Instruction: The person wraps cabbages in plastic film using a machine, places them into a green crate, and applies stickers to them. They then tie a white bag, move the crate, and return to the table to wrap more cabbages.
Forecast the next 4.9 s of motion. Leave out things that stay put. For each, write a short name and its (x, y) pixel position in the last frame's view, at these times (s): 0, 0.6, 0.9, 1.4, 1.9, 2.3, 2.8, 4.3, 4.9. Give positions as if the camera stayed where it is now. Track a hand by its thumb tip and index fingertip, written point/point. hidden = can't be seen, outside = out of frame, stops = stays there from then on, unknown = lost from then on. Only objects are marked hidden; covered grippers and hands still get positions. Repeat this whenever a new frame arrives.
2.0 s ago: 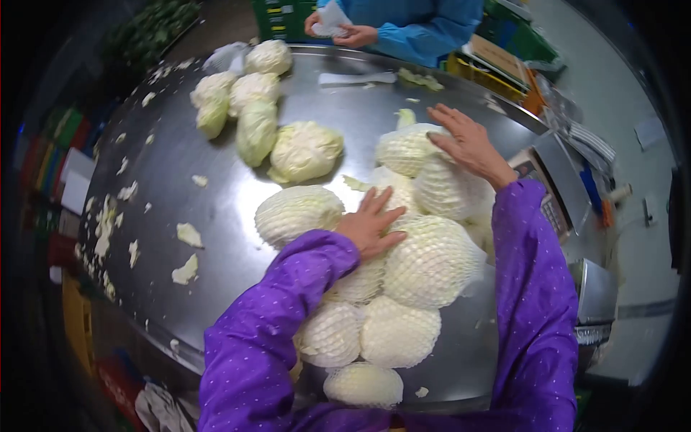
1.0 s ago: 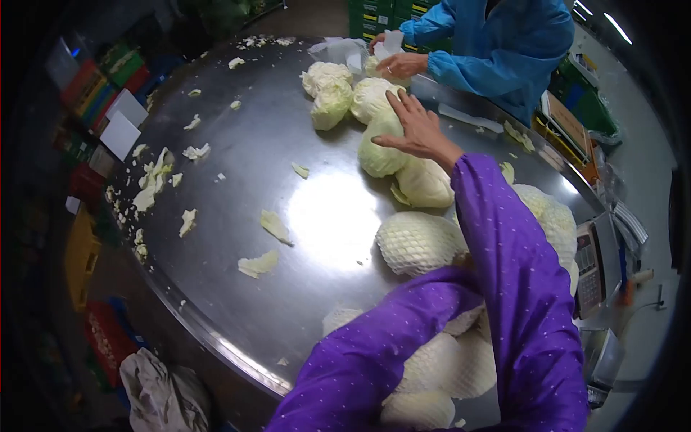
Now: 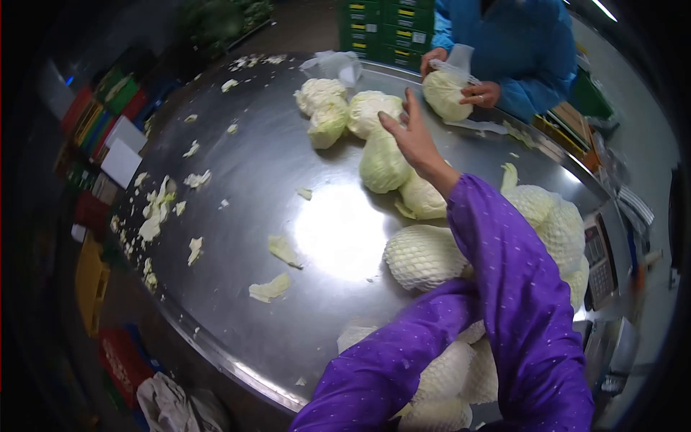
cabbage in white foam net: (437, 416) (437, 416) (437, 416) (437, 416) (453, 427) (454, 427) (516, 424) (545, 430) (627, 384)
left hand: (518, 292)/(517, 264) (510, 285)/(515, 261) (512, 288)/(511, 264) outside outside/(423, 431) outside/(433, 422) outside/(523, 415) outside unknown
right hand: (381, 122)/(399, 94) (554, 413)/(550, 411) outside outside outside outside outside (575, 408)/(565, 394) unknown

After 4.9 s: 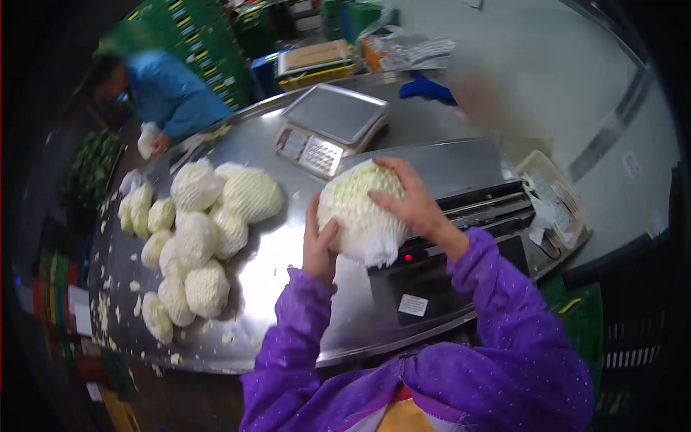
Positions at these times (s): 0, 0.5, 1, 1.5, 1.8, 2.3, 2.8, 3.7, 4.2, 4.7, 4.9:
cabbage in white foam net: (364, 212) (437, 169) (437, 169) (437, 169) (437, 169) (442, 180) (458, 296) (450, 293) (450, 327) (514, 346) (541, 347)
clear plastic film: hidden (461, 205) (447, 212) (466, 199) (446, 126) (445, 174) (462, 284) (455, 290) (452, 317) hidden hidden
left hand: (335, 224)/(321, 196) (409, 169)/(390, 148) (387, 228)/(403, 223) (402, 209)/(406, 210) (393, 140)/(420, 121) (427, 197)/(420, 154) (431, 293)/(442, 308) (381, 302)/(384, 312) (444, 300)/(442, 283) (517, 298)/(520, 295) (541, 303)/(542, 306)
right hand: (374, 197)/(380, 162) (476, 156)/(473, 137) (500, 200)/(484, 203) (518, 192)/(518, 196) (488, 134)/(474, 115) (467, 182)/(460, 144) (504, 266)/(491, 291) (501, 256)/(499, 264) (454, 303)/(445, 298) (545, 353)/(533, 312) (572, 364)/(569, 317)

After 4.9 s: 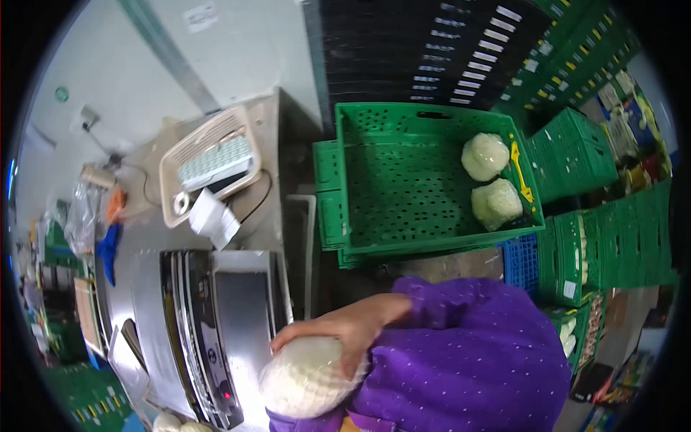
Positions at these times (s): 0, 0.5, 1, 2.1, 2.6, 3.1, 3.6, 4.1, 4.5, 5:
cabbage in white foam net: (311, 377) (397, 181) (368, 165) hidden hidden hidden hidden hidden hidden hidden
left hand: (246, 380)/(270, 333) (351, 186)/(363, 189) (266, 390)/(263, 385) outside outside outside outside outside outside outside
right hand: (344, 386)/(276, 347) (416, 171)/(402, 173) (387, 149)/(390, 142) outside outside outside outside outside outside outside

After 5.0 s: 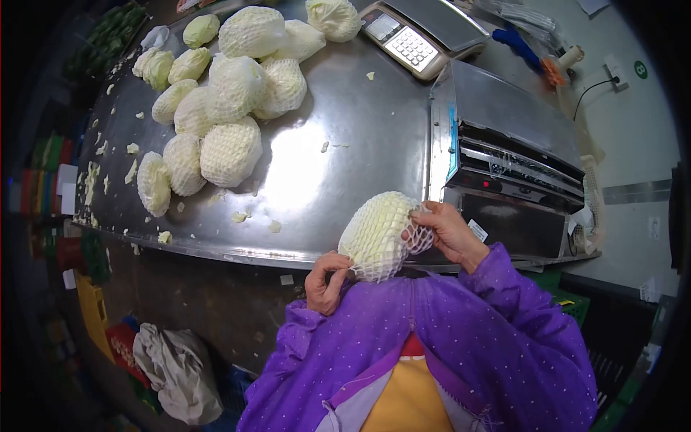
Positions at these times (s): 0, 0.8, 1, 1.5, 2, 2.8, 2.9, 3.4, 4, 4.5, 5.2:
cabbage in white foam net: (380, 235) (375, 243) (376, 246) (370, 234) (363, 229) (336, 191) (332, 187) (394, 157) (562, 166) (528, 113) (526, 112)
clear plastic film: hidden hidden hidden hidden hidden hidden hidden hidden hidden (544, 178) (541, 164)
left hand: (343, 269)/(343, 266) (354, 285)/(349, 269) (344, 280)/(341, 275) (364, 261)/(345, 238) (320, 240)/(316, 242) (286, 201)/(291, 195) (286, 195)/(300, 187) (363, 147)/(388, 129) (571, 147)/(581, 139) (525, 78)/(500, 68) (507, 148)/(512, 148)
right hand: (416, 210)/(411, 210) (413, 234)/(414, 233) (409, 269)/(404, 268) (385, 277)/(373, 272) (396, 268)/(382, 258) (372, 169)/(363, 173) (368, 167)/(356, 169) (472, 187)/(445, 151) (638, 205)/(613, 160) (577, 126)/(556, 121) (575, 166)/(573, 165)

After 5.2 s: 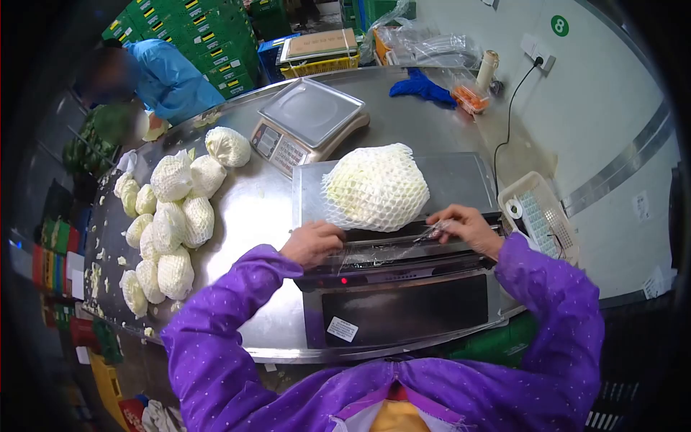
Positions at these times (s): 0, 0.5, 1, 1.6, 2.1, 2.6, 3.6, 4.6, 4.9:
cabbage in white foam net: (376, 188) (376, 188) (383, 207) (390, 326) (389, 327) (386, 317) (391, 401) (519, 398) (525, 404)
clear plastic film: (387, 246) (379, 168) (382, 205) (391, 320) (401, 334) (388, 320) hidden hidden hidden
left hand: (331, 248)/(340, 245) (313, 183)/(342, 156) (344, 231)/(349, 182) (354, 323)/(368, 335) (327, 344)/(335, 346) (342, 307)/(332, 309) (417, 365)/(436, 365) (524, 404)/(522, 399) (428, 373)/(427, 361)
right hand: (448, 226)/(444, 225) (443, 169)/(418, 145) (429, 233)/(418, 197) (469, 313)/(443, 321) (465, 318)/(457, 327) (435, 295)/(436, 298) outside/(445, 395) (524, 417)/(525, 409) (558, 396)/(557, 393)

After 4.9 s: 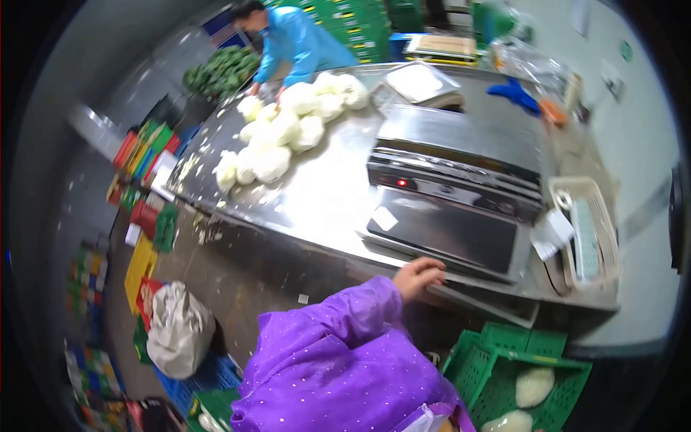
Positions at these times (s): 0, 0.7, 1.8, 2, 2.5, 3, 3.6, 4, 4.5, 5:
cabbage in white foam net: (283, 127) (283, 127) (405, 109) (445, 119) (445, 118) (445, 118) (446, 115) (424, 191) (429, 214) (429, 221)
clear plastic film: hidden hidden hidden (441, 172) (439, 162) (432, 123) (450, 130) (430, 208) (430, 222) (429, 225)
left hand: (435, 272)/(440, 267) (263, 147)/(258, 149) (384, 93)/(389, 93) (426, 99)/(429, 101) (383, 143)/(398, 137) (363, 104)/(367, 104) (425, 127)/(432, 99) (393, 192)/(411, 193) (380, 193)/(390, 213) (395, 200)/(389, 203)
right hand: (543, 430)/(543, 429) (302, 112)/(312, 123) (426, 94)/(428, 99) (463, 101)/(462, 107) (502, 172)/(488, 161) (504, 111)/(501, 113) (474, 141)/(473, 108) (457, 192)/(457, 205) (485, 229)/(477, 236) (482, 218)/(485, 224)

